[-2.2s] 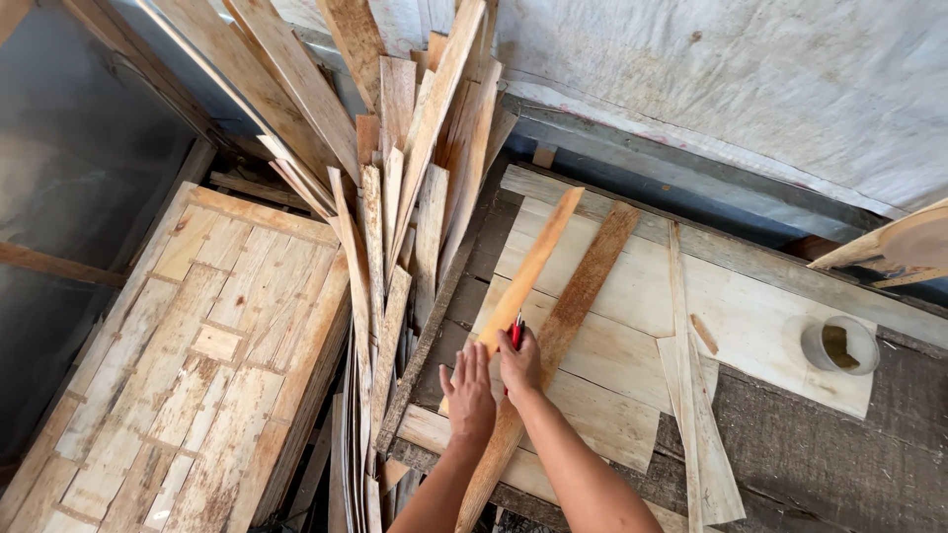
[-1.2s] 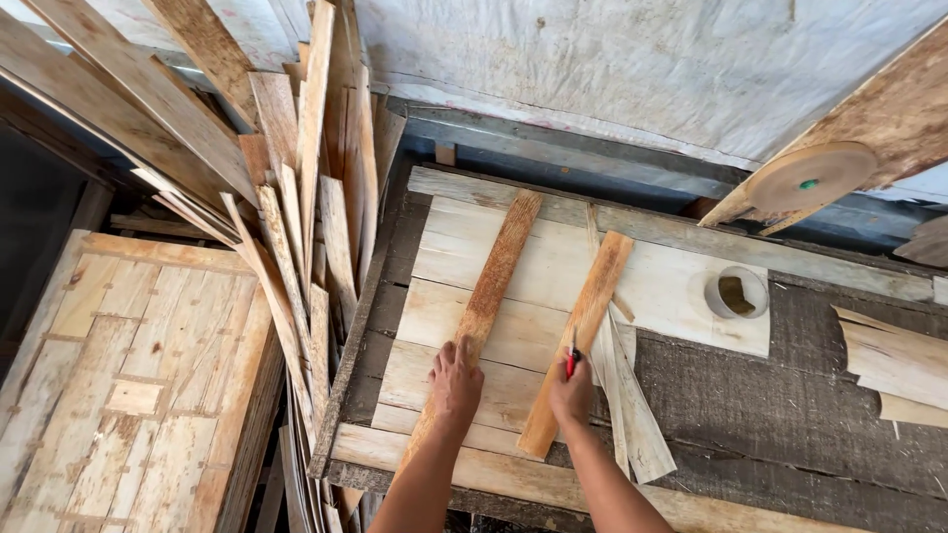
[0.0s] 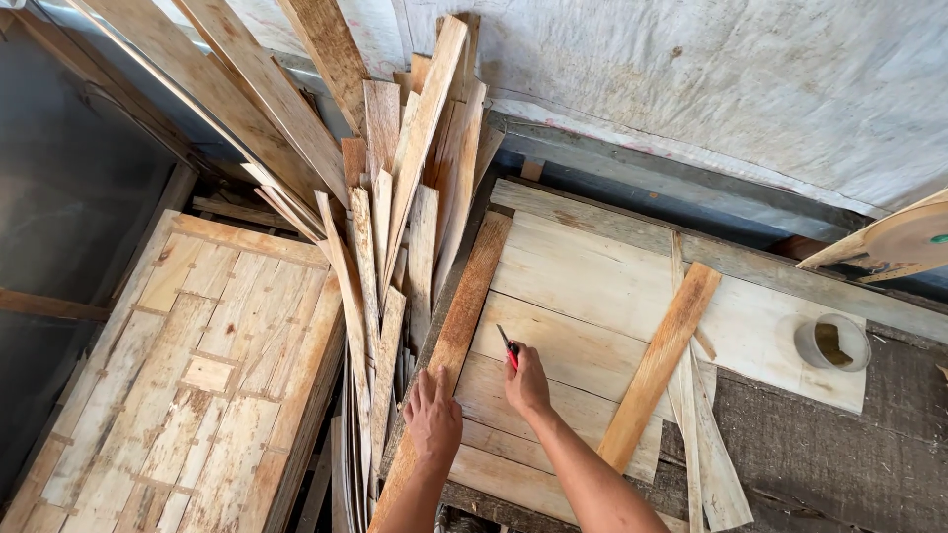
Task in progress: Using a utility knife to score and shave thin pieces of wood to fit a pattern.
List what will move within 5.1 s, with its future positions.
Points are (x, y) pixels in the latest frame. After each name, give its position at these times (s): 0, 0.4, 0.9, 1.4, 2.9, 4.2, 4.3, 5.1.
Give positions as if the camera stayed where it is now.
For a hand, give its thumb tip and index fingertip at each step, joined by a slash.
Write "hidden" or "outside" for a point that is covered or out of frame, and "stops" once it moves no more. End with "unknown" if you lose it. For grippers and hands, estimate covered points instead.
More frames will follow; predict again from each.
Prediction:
red utility knife: (511, 354) (515, 354) (515, 355) (517, 355) (495, 400) (458, 431) stops
left hand: (451, 400)/(439, 366) (458, 397)/(446, 362) (460, 393)/(449, 357) (460, 388)/(451, 353) (437, 438)/(409, 412) (430, 424)/(383, 401) stops
right hand: (507, 358)/(513, 344) (512, 358)/(516, 344) (513, 359)/(516, 346) (515, 360)/(518, 346) (490, 408)/(494, 390) (483, 434)/(457, 417) stops

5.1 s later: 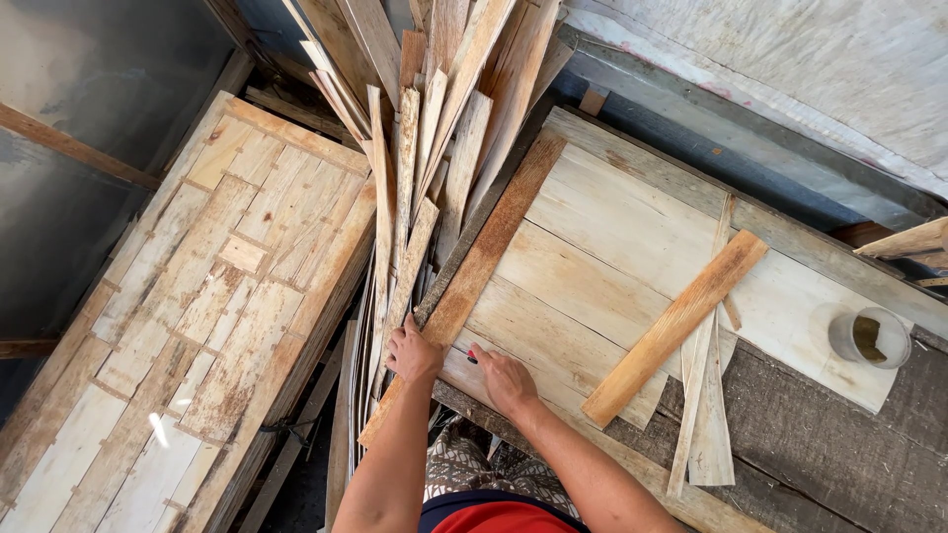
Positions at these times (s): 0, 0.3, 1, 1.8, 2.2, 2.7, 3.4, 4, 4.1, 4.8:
red utility knife: (474, 357) (473, 357) (469, 357) (470, 356) (469, 358) (495, 348) (503, 347) (478, 341) (474, 338) (529, 345)
long reddish-brown wood strip: (468, 281) (468, 281) (468, 280) (466, 283) (466, 283) (466, 285) (466, 287) (468, 283) (464, 283) (512, 291)
left hand: (442, 345)/(405, 315) (441, 346)/(405, 315) (441, 345)/(404, 313) (441, 348)/(405, 317) (442, 345)/(405, 316) (443, 353)/(404, 322) (454, 363)/(421, 336) (427, 334)/(425, 330) (430, 334)/(427, 331) (498, 311)/(490, 303)
right hand: (496, 365)/(475, 343) (496, 367)/(474, 343) (492, 371)/(472, 343) (492, 365)/(472, 343) (491, 365)/(470, 343) (502, 361)/(496, 339) (491, 353)/(502, 353) (463, 330)/(464, 329) (457, 330)/(459, 331) (513, 332)/(512, 331)

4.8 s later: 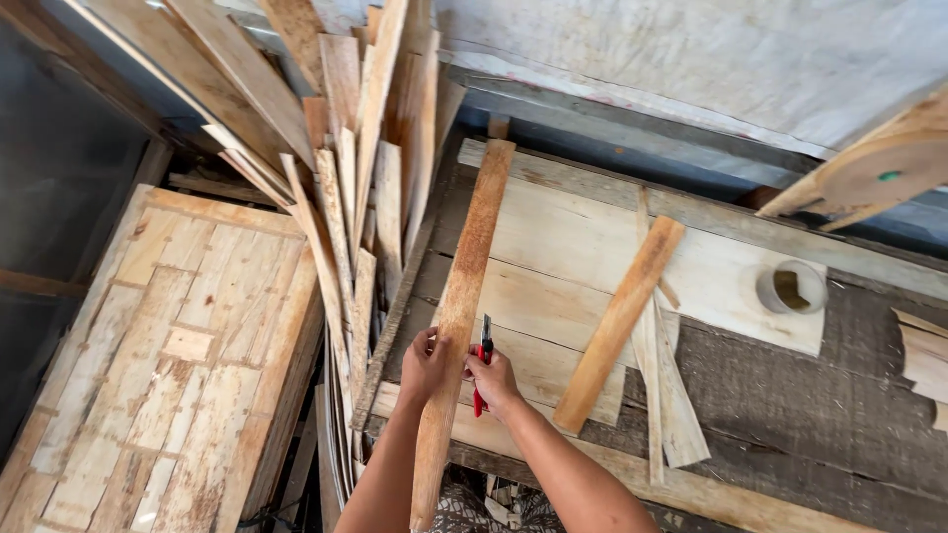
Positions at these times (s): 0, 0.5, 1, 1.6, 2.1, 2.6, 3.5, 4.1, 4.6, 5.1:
red utility knife: (483, 364) (577, 354) (635, 373) (617, 365) (611, 351) (618, 352) (608, 355) (604, 352) stops
long reddish-brown wood strip: (456, 315) (522, 336) (547, 342) (519, 333) (522, 328) (533, 329) stops
left hand: (446, 338)/(438, 332) (521, 356)/(517, 355) (570, 373)/(563, 373) (547, 355)/(542, 354) (546, 349)/(540, 352) (575, 365)/(583, 349) (570, 371)/(587, 339) stops
right hand: (465, 355)/(464, 354) (566, 362)/(569, 356) (631, 380)/(637, 380) (611, 386)/(625, 344) (603, 370)/(617, 332) (610, 372)/(624, 333) (607, 376)/(621, 347) (603, 372)/(620, 341) stops

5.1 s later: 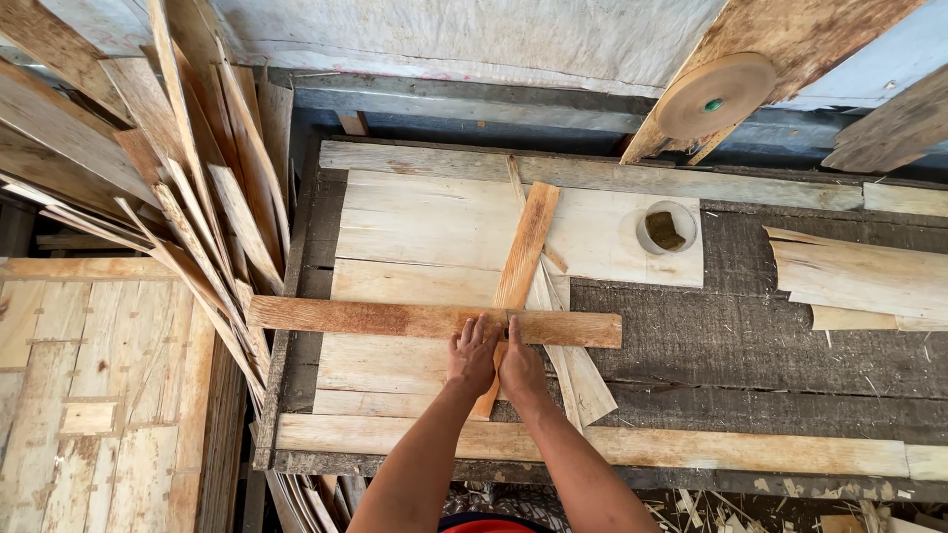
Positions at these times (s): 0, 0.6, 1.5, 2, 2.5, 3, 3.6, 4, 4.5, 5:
red utility knife: (507, 332) (507, 335) (507, 345) (509, 355) (511, 364) (515, 338) (514, 332) (512, 330) (511, 336) (513, 353)
right hand: (511, 350)/(521, 315) (510, 357)/(521, 321) (510, 364)/(522, 328) (509, 376)/(523, 339) (508, 387)/(525, 350) (518, 364)/(527, 327) (514, 355)/(524, 321) (515, 352)/(524, 317) (514, 361)/(522, 324) (514, 378)/(524, 340)

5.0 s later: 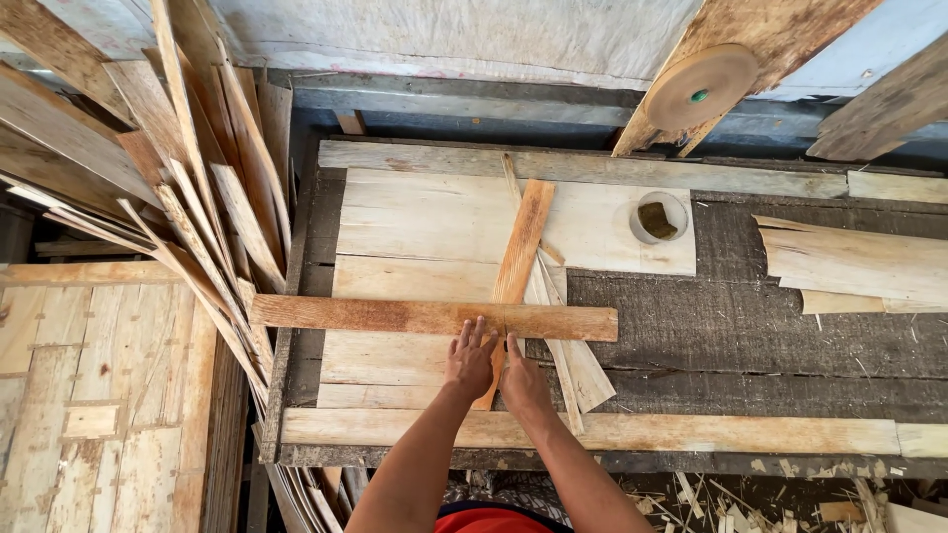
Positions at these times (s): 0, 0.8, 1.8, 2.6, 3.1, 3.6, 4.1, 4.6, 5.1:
red utility knife: (507, 345) (515, 327) (508, 316) (506, 313) (502, 322) (507, 348) (507, 318) (504, 316) (503, 326)
right hand: (509, 369)/(517, 333) (518, 354)/(524, 317) (510, 339)/(517, 304) (509, 333)/(515, 302) (507, 346)/(515, 313) (517, 376)/(514, 338) (510, 340)/(515, 305) (506, 339)/(512, 305) (507, 348)/(516, 314)

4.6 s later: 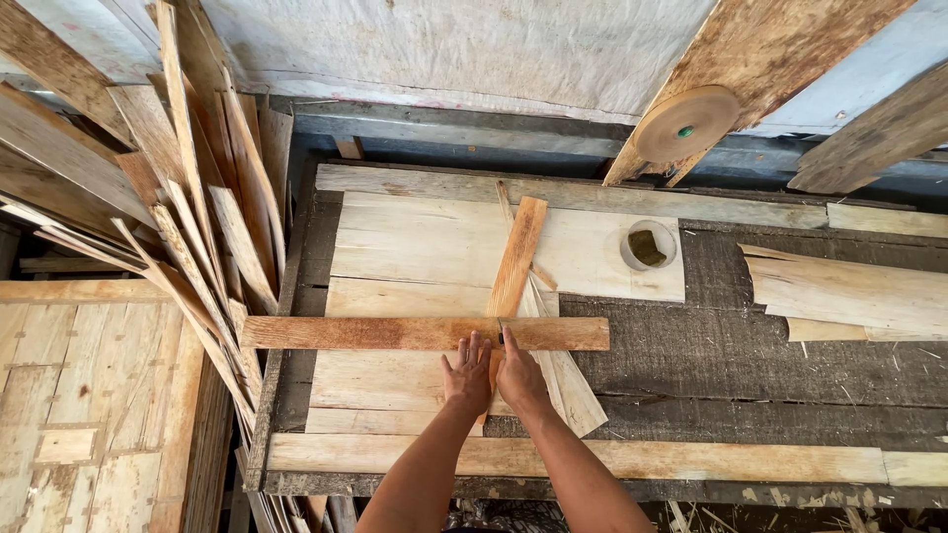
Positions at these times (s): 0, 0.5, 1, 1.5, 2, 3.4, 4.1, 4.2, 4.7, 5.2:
red utility knife: (502, 336) (501, 346) (511, 361) (509, 333) (507, 331) (592, 334) (609, 320) (607, 317) (585, 334) (522, 330)
long reddish-brown wood strip: (427, 333) (428, 331) (427, 332) (431, 330) (433, 327) (432, 331) (439, 328) stops
left hand: (483, 383)/(485, 338) (485, 381)/(487, 336) (486, 383)/(488, 336) (487, 380)/(490, 335) (493, 377)/(491, 334) (492, 352)/(490, 332) (487, 358)/(493, 319) (488, 355)/(493, 318) (496, 361)/(497, 321) (501, 368)/(501, 329)
right hand: (504, 359)/(510, 325) (504, 368)/(513, 334) (515, 390)/(521, 351) (512, 355)/(517, 322) (509, 353)/(517, 319) (582, 344)/(591, 346) (599, 330)/(613, 321) (597, 329)/(613, 318) (579, 342)/(586, 340) (525, 350)/(532, 321)

